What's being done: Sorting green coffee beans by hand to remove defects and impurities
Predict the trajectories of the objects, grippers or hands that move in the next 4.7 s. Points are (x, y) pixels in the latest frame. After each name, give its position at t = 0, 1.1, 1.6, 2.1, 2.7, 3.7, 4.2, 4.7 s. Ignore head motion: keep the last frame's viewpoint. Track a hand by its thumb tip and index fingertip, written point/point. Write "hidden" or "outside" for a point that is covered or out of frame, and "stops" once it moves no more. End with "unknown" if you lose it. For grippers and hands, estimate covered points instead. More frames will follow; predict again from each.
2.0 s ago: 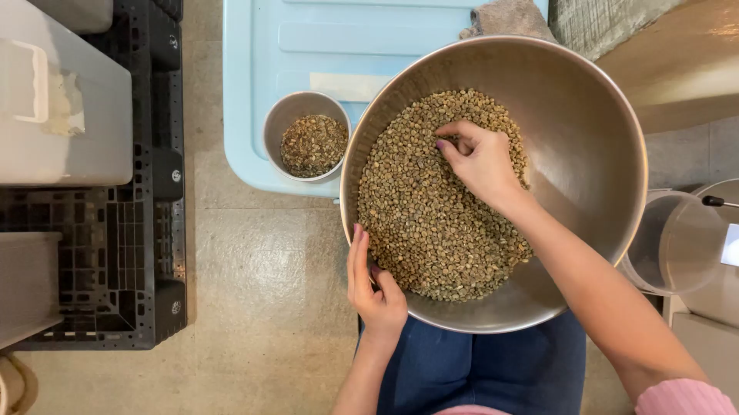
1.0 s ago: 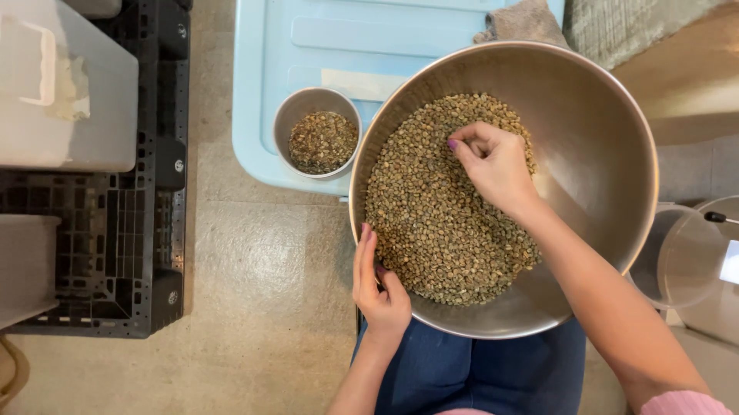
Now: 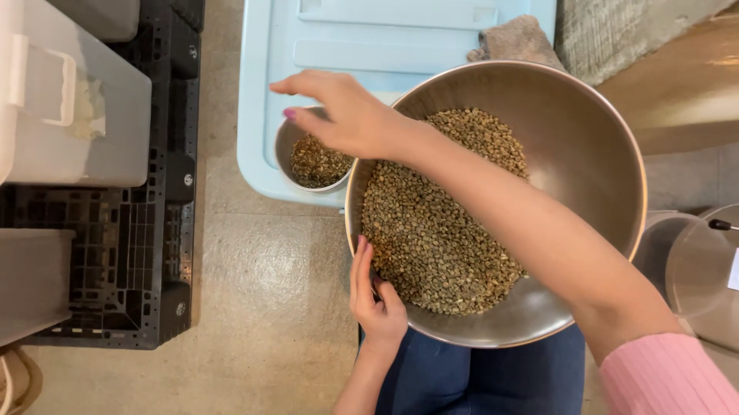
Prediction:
left hand: (375, 280)/(368, 247) (381, 278)/(370, 240) (378, 281)/(368, 245) (373, 278)/(363, 241) (373, 278)/(364, 241) (470, 219)/(463, 211) (466, 212)/(460, 209) (459, 211)/(453, 211)
right hand: (285, 110)/(270, 88) (502, 207)/(468, 202) (495, 208)/(464, 209) (494, 191)/(460, 186) (493, 187)/(466, 187) (490, 194)/(452, 190) stops

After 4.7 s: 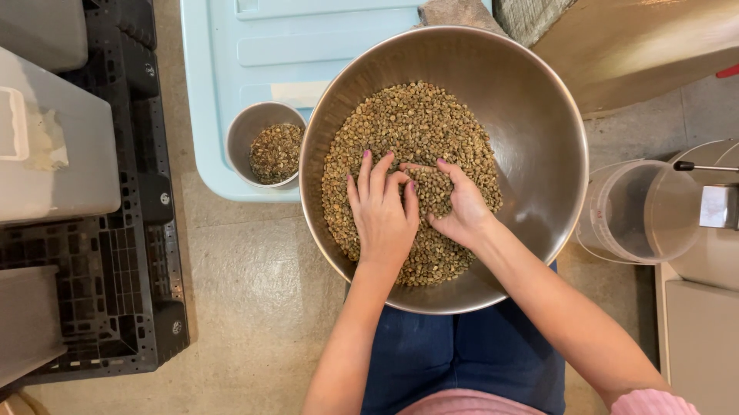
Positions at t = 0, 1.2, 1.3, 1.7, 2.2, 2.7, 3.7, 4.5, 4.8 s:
left hand: (411, 183)/(406, 185) (394, 192)/(391, 195) (392, 189)/(389, 192) (391, 189)/(386, 190) (395, 189)/(394, 187) (439, 216)/(437, 217) (375, 235)/(375, 234) (368, 237)/(374, 233) (368, 237)/(374, 233)
right hand: (443, 160)/(408, 165) (429, 197)/(423, 193) (423, 199)/(418, 196) (426, 195)/(425, 195) (449, 192)/(441, 193) (445, 206)/(428, 201) (462, 175)/(455, 166) (454, 158)/(444, 148) (450, 162)/(438, 153)

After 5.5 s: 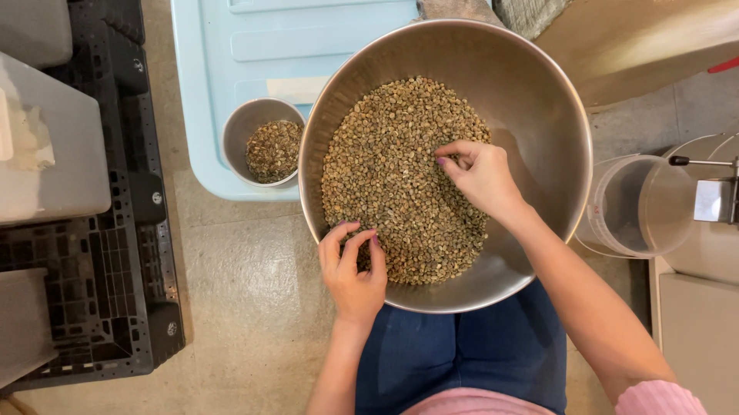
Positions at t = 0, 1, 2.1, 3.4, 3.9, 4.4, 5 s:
single pale coffee bean: hidden hidden hidden (385, 159) (422, 202) (426, 213) (434, 214)
left hand: (368, 238)/(374, 235) (365, 239)/(372, 237) (364, 238)/(367, 219) (367, 240)/(372, 228) (368, 245)/(375, 235) stops
right hand: (446, 164)/(436, 155) (329, 149)/(320, 162) (511, 148)/(500, 146) (389, 160)/(388, 155) (428, 201)/(420, 204) (432, 213)/(420, 213) (432, 214)/(429, 221)

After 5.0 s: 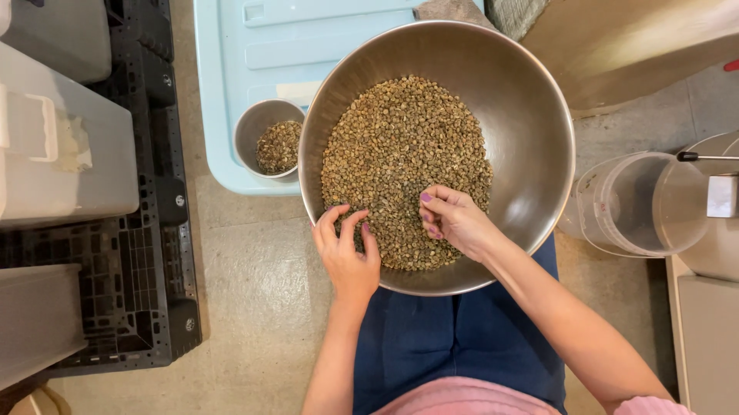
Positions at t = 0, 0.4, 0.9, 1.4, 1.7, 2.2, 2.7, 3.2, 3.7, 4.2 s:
single pale coffee bean: (423, 196) (419, 197) (418, 197) (317, 144) hidden hidden hidden hidden hidden hidden
left hand: (362, 225)/(366, 215) (361, 225)/(366, 215) (360, 226)/(365, 215) (357, 229)/(363, 220) (351, 223)/(361, 214) (355, 226)/(361, 213) (346, 226)/(353, 207) stops
right hand: (421, 196)/(418, 202) (426, 193)/(413, 200) (424, 194)/(410, 201) (322, 145)/(315, 145) (256, 113)/(253, 114) (420, 144)/(403, 132) (373, 219)/(363, 202) (433, 150)/(429, 131) (445, 163)/(437, 177) (410, 138)/(407, 158)

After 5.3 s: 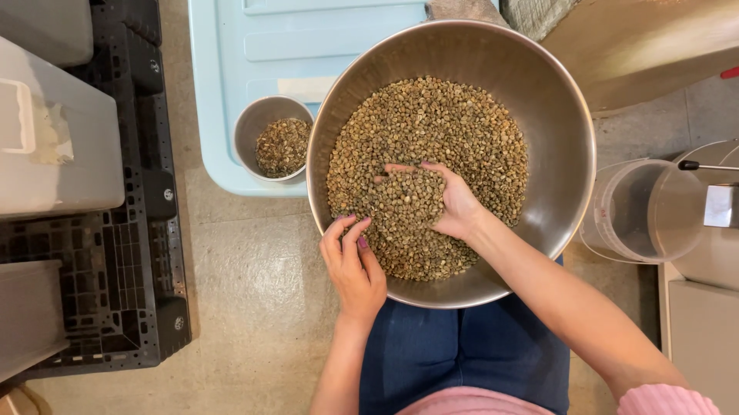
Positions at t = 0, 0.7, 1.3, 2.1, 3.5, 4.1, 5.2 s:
left hand: (357, 240)/(369, 221) (431, 214)/(431, 211) (429, 209)/(430, 216) (413, 218)/(421, 219) (379, 185)/(382, 180) (393, 197)/(389, 185) (353, 197)/(369, 183)
right hand: (419, 160)/(384, 166) (431, 168)/(398, 163) (430, 167)/(398, 163) (434, 167)/(401, 163) (429, 166)/(400, 168) (430, 170)/(404, 171) (457, 156)/(433, 148)

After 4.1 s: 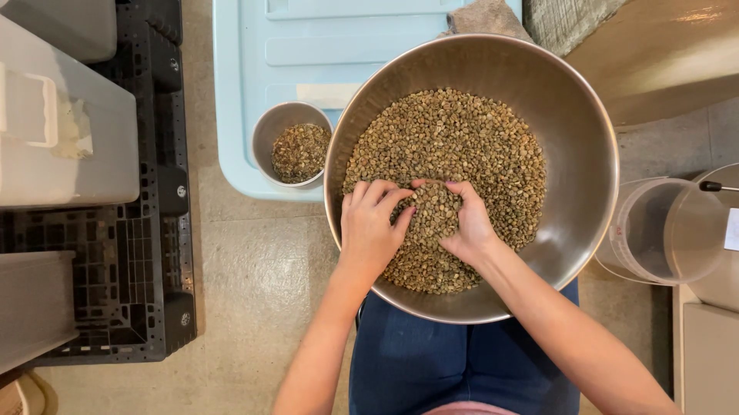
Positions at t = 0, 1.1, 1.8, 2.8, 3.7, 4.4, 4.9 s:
left hand: (411, 208)/(407, 196) (371, 206)/(388, 194) (401, 210)/(406, 207) (406, 200)/(407, 199) (334, 175)/(331, 151) (331, 180)/(326, 161) (331, 182)/(326, 162)
right hand: (448, 181)/(421, 181) (477, 170)/(454, 161) (450, 171)/(421, 165) (434, 190)/(413, 184) (443, 247)/(441, 242) (514, 150)/(517, 151) (490, 162)/(490, 159)

